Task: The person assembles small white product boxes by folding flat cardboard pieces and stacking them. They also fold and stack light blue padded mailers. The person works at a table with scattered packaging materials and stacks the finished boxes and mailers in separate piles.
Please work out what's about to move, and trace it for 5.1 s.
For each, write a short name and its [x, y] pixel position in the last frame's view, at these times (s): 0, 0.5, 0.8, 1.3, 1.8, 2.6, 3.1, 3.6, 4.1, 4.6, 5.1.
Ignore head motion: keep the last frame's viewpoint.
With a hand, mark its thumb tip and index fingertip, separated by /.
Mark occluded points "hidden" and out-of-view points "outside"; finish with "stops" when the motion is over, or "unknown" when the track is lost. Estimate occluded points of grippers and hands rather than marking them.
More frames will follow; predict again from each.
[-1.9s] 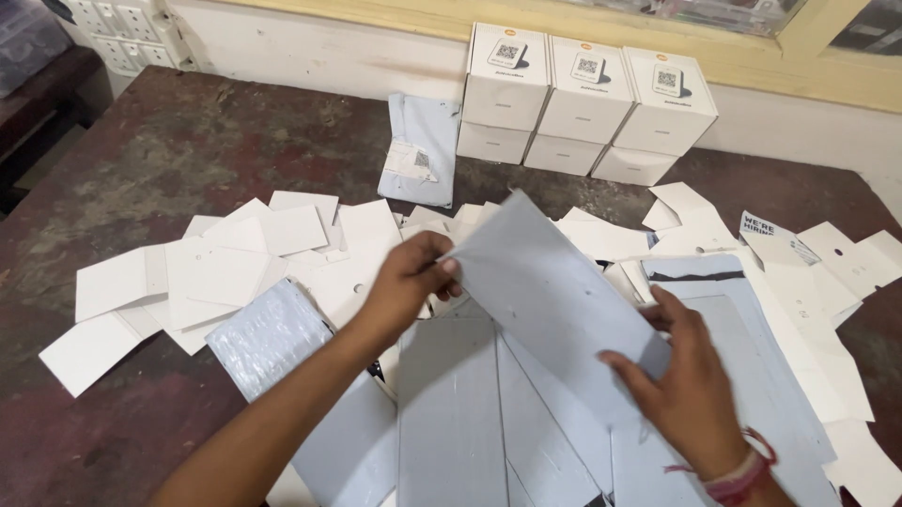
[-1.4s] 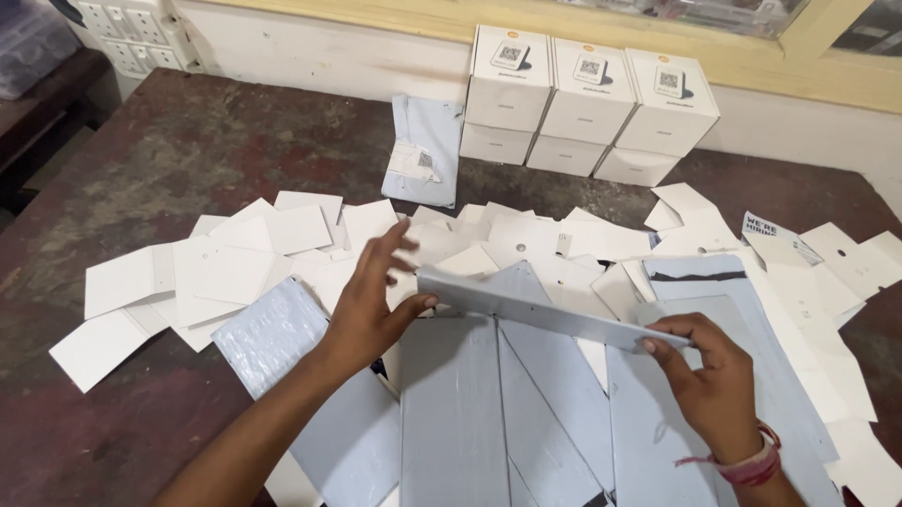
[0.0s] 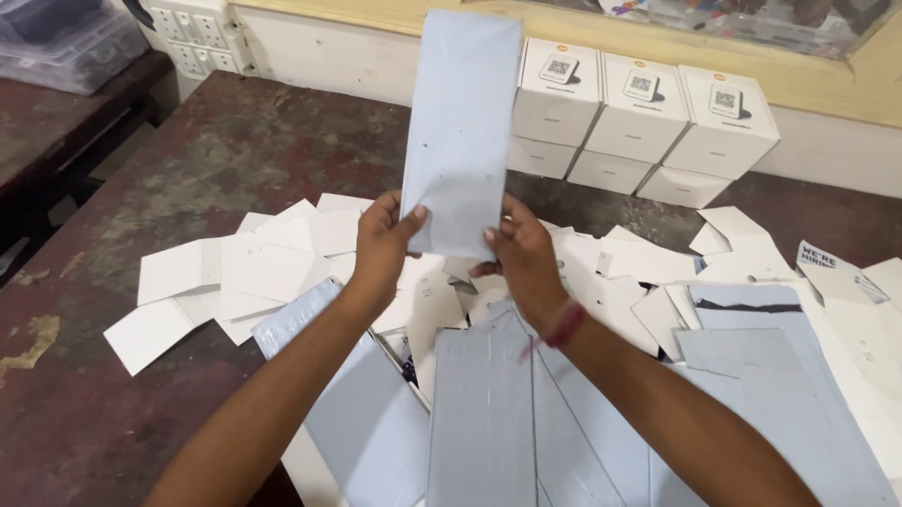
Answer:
light blue folded mailer: [462, 134] [459, 147] [460, 147] [462, 143] [456, 168] [456, 168] [456, 168] [456, 168] [456, 168] hidden hidden
light blue folded mailer: [482, 422] [482, 422] [482, 422] [482, 422] [482, 422] [508, 449] [521, 350] [473, 287] [443, 215] [451, 167] [456, 153]
left hand: [421, 209]/[424, 204] [437, 170]/[436, 178] [444, 197]/[429, 181] [437, 202]/[424, 185] [493, 309]/[489, 273] [512, 342]/[509, 244] [472, 369]/[460, 304] [437, 302]/[435, 269] [435, 275]/[418, 234] [433, 224]/[426, 190] [428, 209]/[432, 188]
right hand: [488, 231]/[485, 194] [464, 208]/[471, 180] [475, 205]/[477, 184] [477, 206]/[476, 191] [569, 298]/[569, 269] [545, 494]/[542, 436] [546, 405]/[545, 355] [495, 339]/[492, 299] [463, 233]/[457, 219] [469, 227]/[482, 197] [488, 210]/[488, 200]

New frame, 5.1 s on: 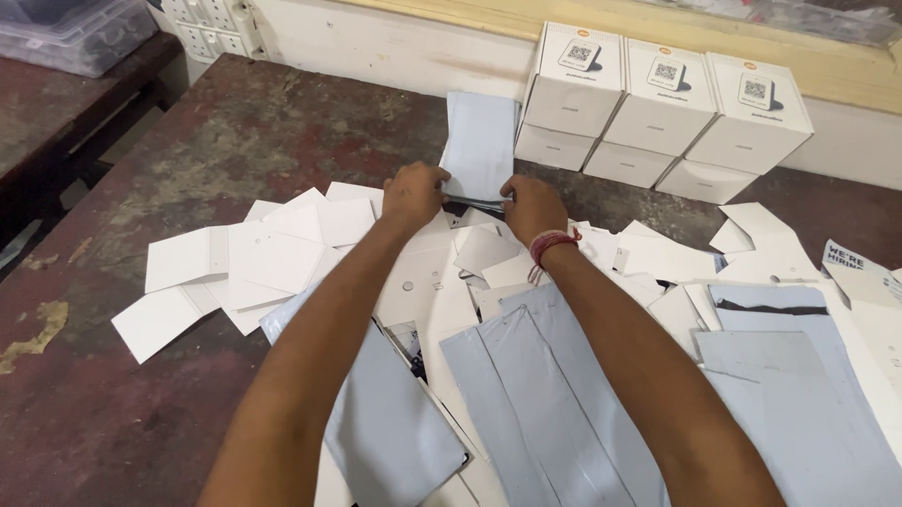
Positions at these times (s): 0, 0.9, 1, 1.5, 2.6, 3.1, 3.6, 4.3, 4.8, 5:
light blue folded mailer: [479, 148] [500, 175] [500, 175] [500, 175] [500, 175] [500, 175] [500, 175] hidden hidden hidden
light blue folded mailer: [514, 420] [514, 420] [514, 420] [529, 470] [545, 336] [457, 232] [467, 196] [472, 151] [474, 145] [464, 166]
left hand: [443, 202]/[447, 180] [473, 261]/[478, 230] [486, 337]/[486, 296] [485, 370]/[491, 326] [465, 328]/[442, 267] [453, 325]/[412, 242] [451, 253]/[429, 208] [448, 209]/[432, 190] [447, 199]/[438, 182] [425, 206]/[420, 175]
right hand: [505, 205]/[506, 195] [557, 279]/[557, 252] [578, 363]/[582, 321] outside/[563, 439] [593, 352]/[582, 320] [494, 233]/[484, 220] [498, 206]/[489, 201] [491, 214]/[496, 196] [495, 206]/[497, 191] [486, 212]/[491, 183]

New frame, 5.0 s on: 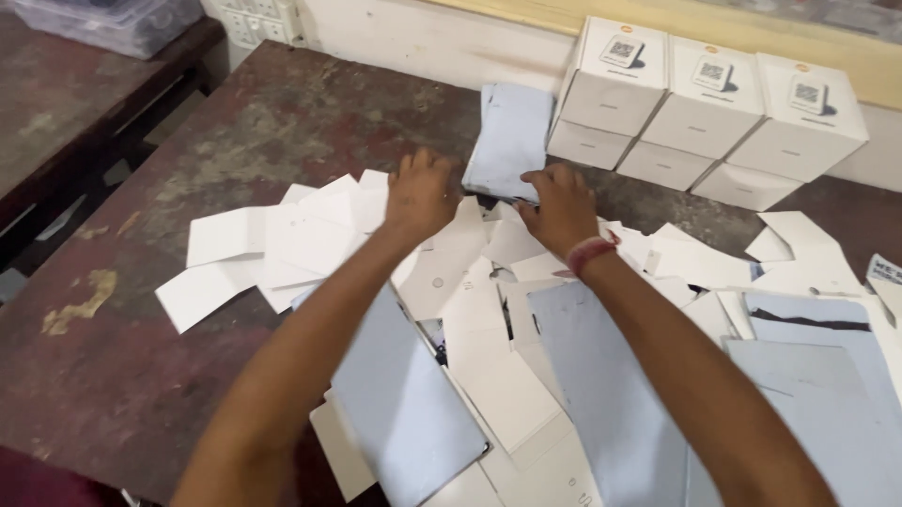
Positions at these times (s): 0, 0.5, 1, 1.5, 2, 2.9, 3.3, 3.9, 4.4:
light blue folded mailer: [392, 387] [384, 395] [389, 373] [472, 299] [500, 219] [520, 152] [520, 148] [532, 145] [532, 145]
light blue folded mailer: [606, 394] [606, 394] [606, 394] [606, 394] [606, 394] [606, 394] [606, 394] [606, 394] [632, 411]
left hand: [459, 198]/[456, 168] [345, 316]/[324, 275] [347, 268]/[351, 256] [428, 271]/[414, 195] [453, 204]/[466, 200] [493, 208]/[471, 193] [498, 198]/[472, 193] [560, 369]/[530, 281] [556, 295]/[556, 281]
right hand: [518, 207]/[524, 179] [430, 491]/[422, 416] [454, 442]/[470, 372] [508, 357]/[499, 326] [519, 249]/[519, 226] [525, 226]/[534, 195] [534, 219]/[523, 210] [614, 471]/[624, 407] [643, 475]/[692, 410]

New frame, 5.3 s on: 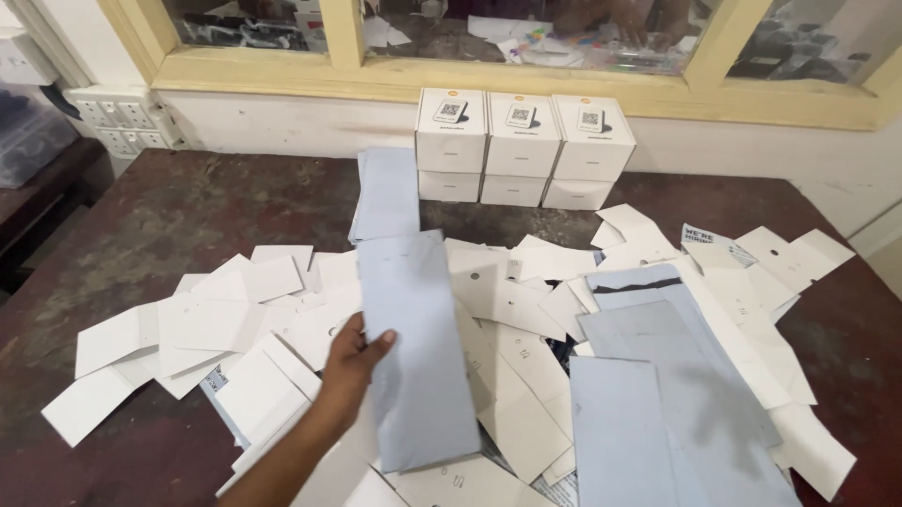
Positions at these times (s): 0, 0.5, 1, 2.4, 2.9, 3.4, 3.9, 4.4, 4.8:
light blue folded mailer: [416, 349] [385, 336] [364, 333] [360, 194] [363, 187] [366, 185] [385, 183] stops
light blue folded mailer: [619, 434] [619, 434] [619, 434] [619, 434] [619, 434] [619, 434] [619, 434] [619, 434] [627, 467]
left hand: [393, 332]/[393, 313] [358, 319]/[360, 302] [338, 314]/[346, 295] [362, 252]/[353, 240] [358, 242]/[342, 221] [359, 239]/[345, 222] [465, 317]/[474, 285] [588, 400]/[573, 330] [591, 378]/[586, 340]

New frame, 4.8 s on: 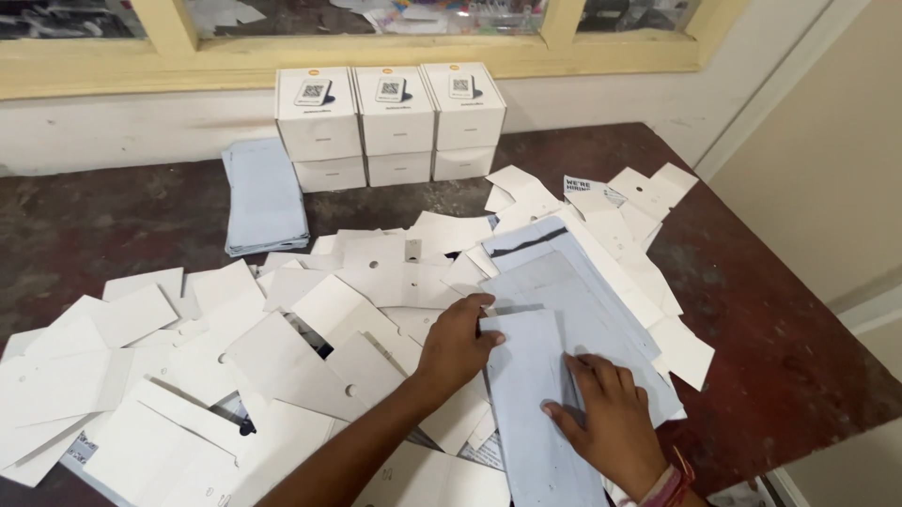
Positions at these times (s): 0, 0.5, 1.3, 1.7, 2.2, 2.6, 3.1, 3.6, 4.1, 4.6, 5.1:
light blue folded mailer: [538, 408] [469, 348] [247, 256] [225, 239] [227, 196] [224, 188] [215, 179] [223, 185] stops
light blue folded mailer: [581, 324] [581, 324] [581, 324] [581, 324] [581, 324] [581, 324] [581, 324] [581, 324] [577, 342] [551, 337] [460, 340]
left hand: [498, 335]/[488, 301] [428, 321]/[418, 290] [266, 352]/[221, 296] [232, 308]/[213, 279] [243, 258]/[223, 237] [241, 244]/[220, 227] [242, 246]/[214, 213] [439, 340]/[438, 303] [514, 302]/[506, 272] [493, 299]/[497, 262] [407, 320]/[394, 295]
right hand: [548, 408]/[568, 353] [504, 335]/[506, 304] [286, 271]/[285, 251] [256, 249]/[258, 237] [273, 253]/[282, 226] [284, 253]/[276, 232] [287, 256]/[267, 233] [503, 367]/[514, 297] [553, 387]/[585, 321] [553, 385]/[573, 311] [496, 358]/[474, 343]

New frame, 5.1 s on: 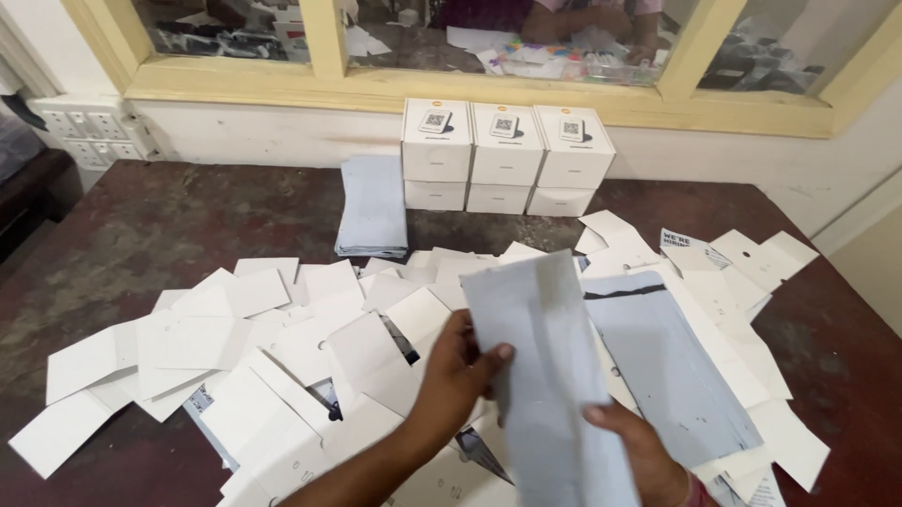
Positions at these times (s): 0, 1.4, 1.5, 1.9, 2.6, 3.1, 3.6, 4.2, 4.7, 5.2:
light blue folded mailer: [547, 377] [370, 255] [369, 244] [369, 211] [371, 201] [370, 201] [370, 203] [389, 207] stops
light blue mailer with black strip: [665, 366] [665, 366] [665, 366] [665, 366] [665, 366] [665, 366] [665, 366] [665, 366] [667, 361] [689, 366]
left hand: [507, 345]/[495, 319] [346, 279]/[343, 261] [355, 287]/[339, 264] [360, 266]/[339, 244] [363, 247]/[346, 247] [359, 240]/[336, 219] [359, 242]/[336, 219] [482, 348]/[485, 306] [530, 400]/[533, 361] [530, 399]/[535, 363]
right hand: [586, 403]/[559, 384] [392, 280]/[384, 263] [387, 268]/[379, 258] [391, 262]/[411, 247] [402, 255]/[406, 241] [397, 260]/[405, 235] [388, 262]/[398, 239] [594, 393]/[598, 344] [642, 436]/[679, 374] [719, 393]/[725, 366]

